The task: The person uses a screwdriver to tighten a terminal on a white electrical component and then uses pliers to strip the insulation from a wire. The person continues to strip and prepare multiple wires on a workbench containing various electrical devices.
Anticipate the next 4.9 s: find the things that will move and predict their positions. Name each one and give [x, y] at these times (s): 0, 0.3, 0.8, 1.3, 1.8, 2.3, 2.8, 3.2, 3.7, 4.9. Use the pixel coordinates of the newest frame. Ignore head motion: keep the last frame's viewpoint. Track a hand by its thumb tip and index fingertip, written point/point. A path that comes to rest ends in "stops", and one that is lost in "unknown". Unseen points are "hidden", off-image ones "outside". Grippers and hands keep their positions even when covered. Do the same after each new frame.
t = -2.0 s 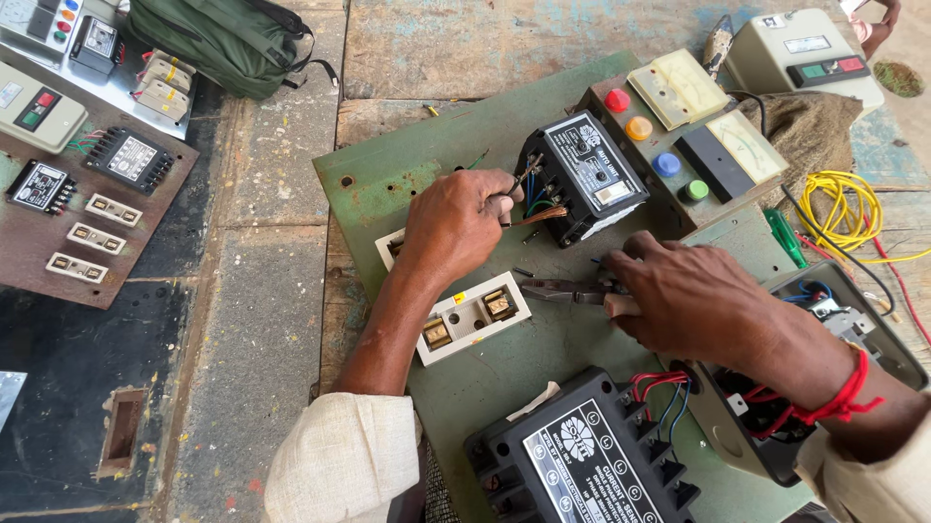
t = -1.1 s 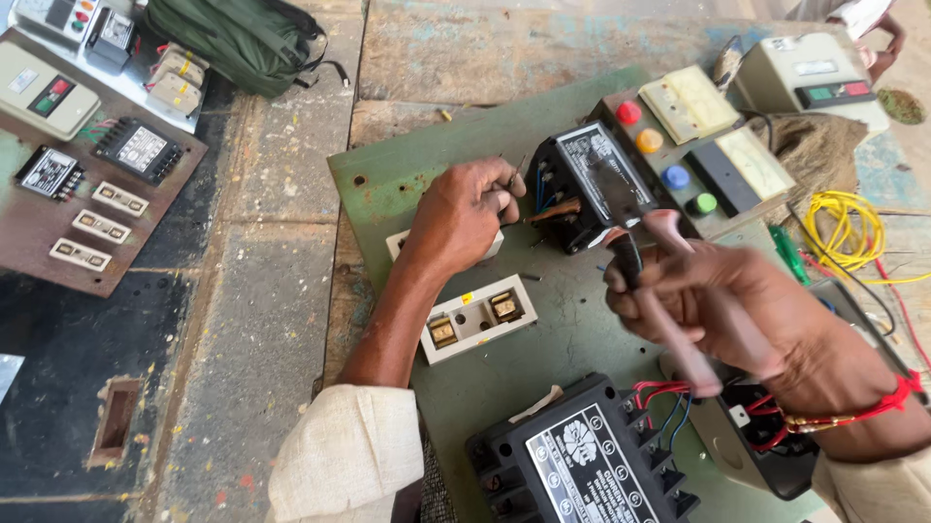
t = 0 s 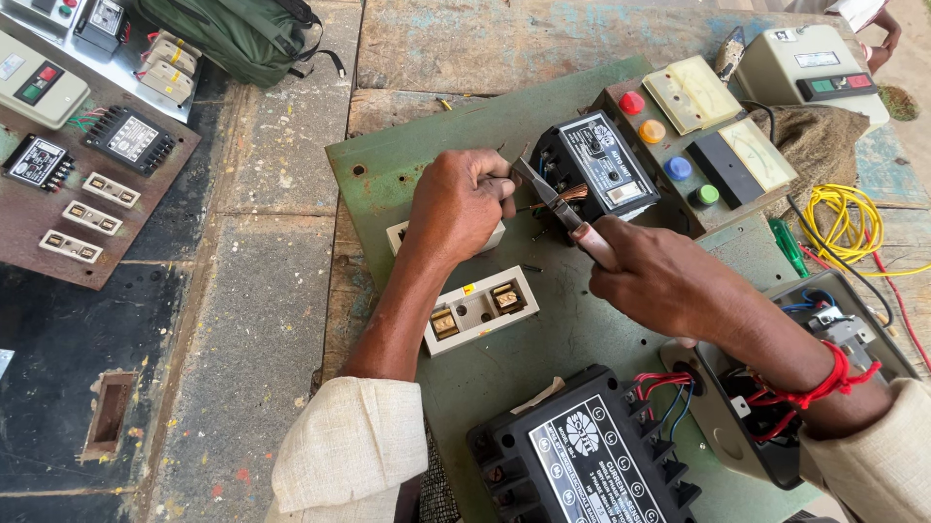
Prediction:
pliers with pink handles: [586, 238] [594, 233] [591, 240] [590, 234] [590, 234] [593, 233] [678, 228] [614, 244] [583, 232] [577, 251]
thin black wire: [514, 171] [516, 172] [516, 179] [524, 194] [526, 193] [529, 187] [528, 182] [522, 174] [525, 188] [526, 196]
left hand: [508, 183]/[515, 188] [503, 192]/[521, 186] [509, 198]/[507, 200] [516, 203]/[526, 194] [516, 201]/[524, 197] [516, 198]/[519, 196] [504, 193]/[519, 186] [508, 187]/[508, 188] [516, 193]/[518, 188] [519, 203]/[525, 200]
right hand: [588, 276]/[603, 255] [591, 276]/[604, 250] [592, 282]/[600, 276] [588, 274]/[581, 260] [591, 282]/[600, 280] [567, 259]/[585, 270] [657, 272]/[640, 250] [602, 269]/[602, 264] [570, 266]/[600, 264] [557, 224]/[546, 219]

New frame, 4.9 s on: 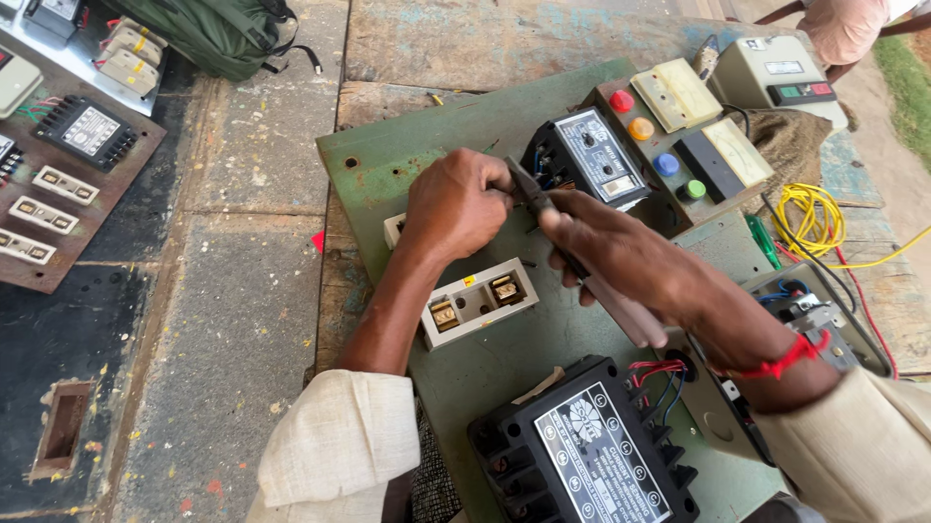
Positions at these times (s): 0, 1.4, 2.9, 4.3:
pliers with pink handles: [564, 244] [552, 237] [553, 256] [586, 240]
thin black wire: [512, 192] hidden hidden [510, 169]
left hand: [505, 199]/[511, 195] [487, 237]/[504, 216] [524, 258]/[530, 206] [503, 189]/[503, 179]
right hand: [547, 217]/[533, 214] [491, 225]/[498, 211] [458, 210]/[443, 206] [571, 270]/[587, 274]

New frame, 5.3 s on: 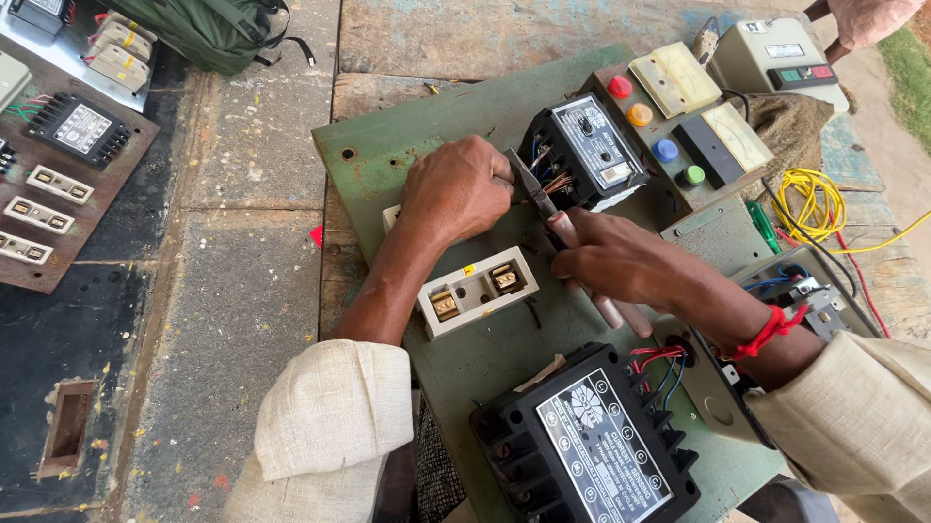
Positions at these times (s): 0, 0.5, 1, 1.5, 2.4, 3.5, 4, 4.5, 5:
pliers with pink handles: [561, 232] [556, 232] [552, 234] [544, 232] [536, 230] [525, 228] [539, 224] [537, 229] [602, 209]
left hand: [499, 192]/[519, 181] [510, 191]/[513, 189] [502, 190]/[505, 196] [491, 186]/[489, 199] [484, 169]/[503, 147] [484, 221]/[509, 134] [496, 226]/[518, 136] [486, 225]/[509, 155] [495, 223]/[519, 177]
right hand: [553, 262]/[568, 260] [526, 227]/[547, 228] [513, 194]/[531, 230] [516, 199]/[516, 209] [493, 182]/[507, 174] [476, 159]/[473, 169] [479, 175]/[477, 183] [482, 182]/[485, 181] [483, 166]/[491, 191]

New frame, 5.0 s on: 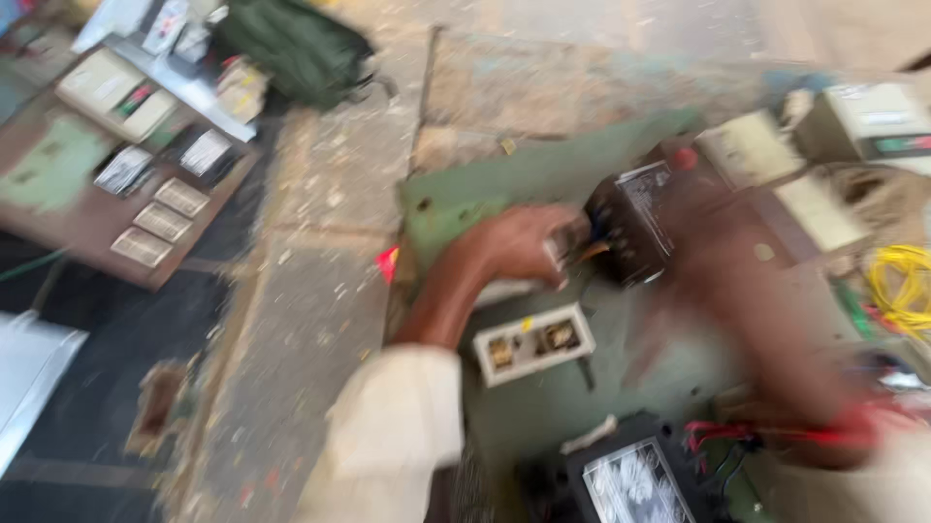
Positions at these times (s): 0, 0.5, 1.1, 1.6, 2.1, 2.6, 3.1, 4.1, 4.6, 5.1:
pliers with pink handles: [669, 277] [762, 264] [744, 301] [701, 266] [644, 293] [634, 294] [630, 293] [631, 282] [624, 273] [615, 275]
thin black wire: hidden hidden [561, 210] [566, 210] [576, 205] [574, 211] [575, 211] [572, 227] stops
left hand: [556, 276]/[582, 232] [550, 262]/[560, 253] [556, 227]/[567, 242] [562, 216]/[567, 221] [573, 208]/[571, 216] [566, 210]/[566, 215] [572, 208]/[568, 216] [559, 241]/[567, 233] [561, 241]/[565, 235] [554, 236]/[559, 238]
right hand: [553, 228]/[557, 251] [799, 113]/[774, 171] [745, 228]/[730, 239] [672, 313]/[646, 293] [639, 332]/[657, 335] [634, 334]/[658, 333] [638, 332]/[660, 323] [625, 318]/[649, 321] [630, 306]/[659, 307] [605, 307]/[611, 285]

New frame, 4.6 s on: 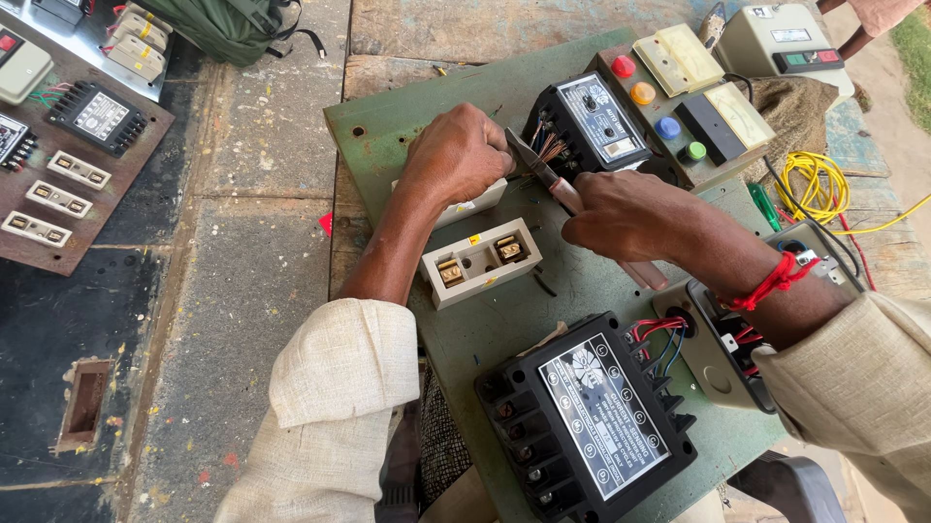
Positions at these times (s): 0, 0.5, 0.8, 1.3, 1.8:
pliers with pink handles: [567, 196] [557, 197] [551, 206] [544, 211] [545, 218]
left hand: [503, 170]/[507, 164] [496, 166]/[502, 168] [493, 130]/[482, 154] [505, 125]/[485, 145] [510, 119]/[481, 146]
right hand: [575, 228]/[602, 227] [550, 228]/[555, 209] [534, 226]/[549, 216] [530, 220]/[542, 203] [528, 233]/[520, 218]

